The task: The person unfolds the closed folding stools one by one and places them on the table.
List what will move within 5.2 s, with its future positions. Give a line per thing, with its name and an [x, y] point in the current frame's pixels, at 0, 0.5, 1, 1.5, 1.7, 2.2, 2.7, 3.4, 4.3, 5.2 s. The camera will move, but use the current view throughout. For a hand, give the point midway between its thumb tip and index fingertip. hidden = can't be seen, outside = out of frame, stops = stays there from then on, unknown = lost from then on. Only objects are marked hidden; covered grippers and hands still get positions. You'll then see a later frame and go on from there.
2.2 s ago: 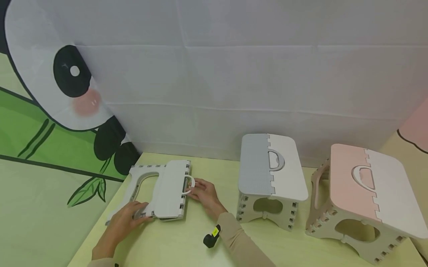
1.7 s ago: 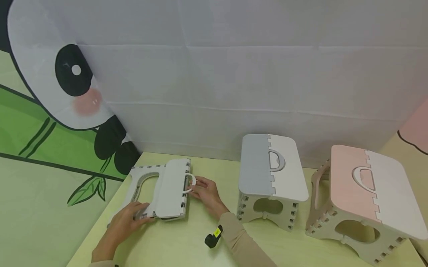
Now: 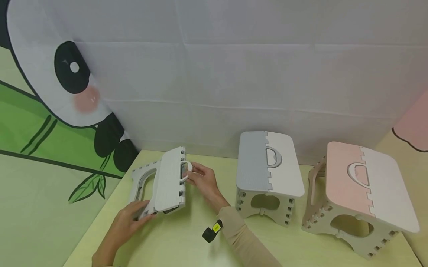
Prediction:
white and grey folding stool: [160, 183] [160, 182] [161, 181] [163, 179] [163, 179] [163, 178] [164, 177] stops
left hand: [147, 209] [147, 209] [148, 209] [150, 209] [152, 209] [154, 209] [157, 208] [160, 208] [165, 208] [169, 207]
right hand: [184, 167] [182, 165] [181, 162] [180, 159] [179, 158] [177, 156] [176, 153] [174, 151] [171, 148] [165, 147]

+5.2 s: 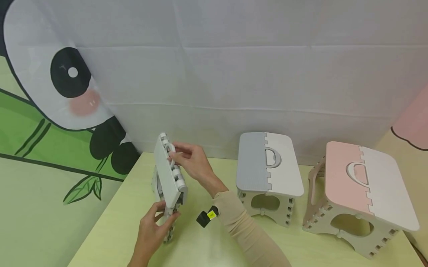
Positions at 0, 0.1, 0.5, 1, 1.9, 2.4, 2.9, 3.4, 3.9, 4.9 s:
left hand: [169, 209] [169, 209] [170, 209] [171, 208] [174, 208] [176, 208] stops
right hand: [165, 148] [165, 148] [162, 148] [158, 149] [152, 151] [149, 152] stops

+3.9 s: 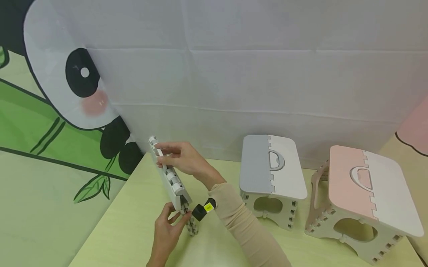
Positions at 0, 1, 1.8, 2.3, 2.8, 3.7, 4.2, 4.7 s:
right hand: [152, 154] [154, 152] [163, 156] [173, 161] [176, 171] [181, 185] [183, 194] [184, 204]

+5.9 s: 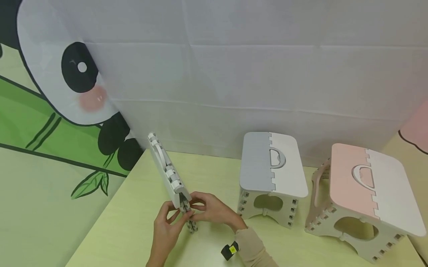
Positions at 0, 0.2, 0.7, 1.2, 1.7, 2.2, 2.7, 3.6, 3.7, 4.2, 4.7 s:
left hand: [181, 207] [181, 207] [181, 208] [179, 208] [177, 209] [176, 210] [175, 209] [171, 210] stops
right hand: [180, 209] [181, 208] [182, 208] [184, 207] [186, 206] [190, 203] [192, 200] [195, 196] stops

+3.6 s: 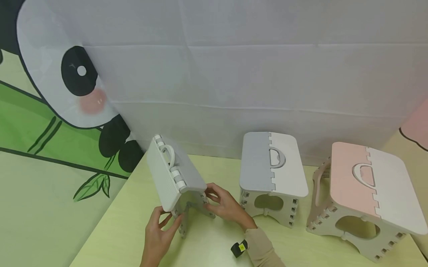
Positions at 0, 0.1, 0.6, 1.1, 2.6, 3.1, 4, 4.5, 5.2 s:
left hand: [172, 211] [172, 211] [171, 211] [169, 212] [164, 212] [165, 212] [159, 209] [153, 206] [153, 202]
right hand: [196, 197] [196, 197] [197, 196] [198, 195] [199, 195] [197, 194] [198, 188] [198, 184] [193, 184]

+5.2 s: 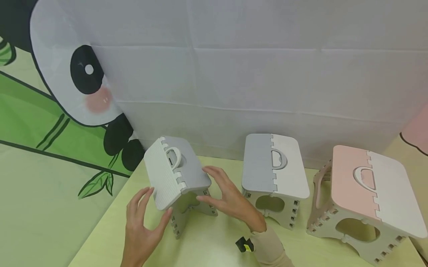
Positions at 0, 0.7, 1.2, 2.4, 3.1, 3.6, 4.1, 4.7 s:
left hand: [156, 199] [163, 196] stops
right hand: [195, 183] [188, 184] stops

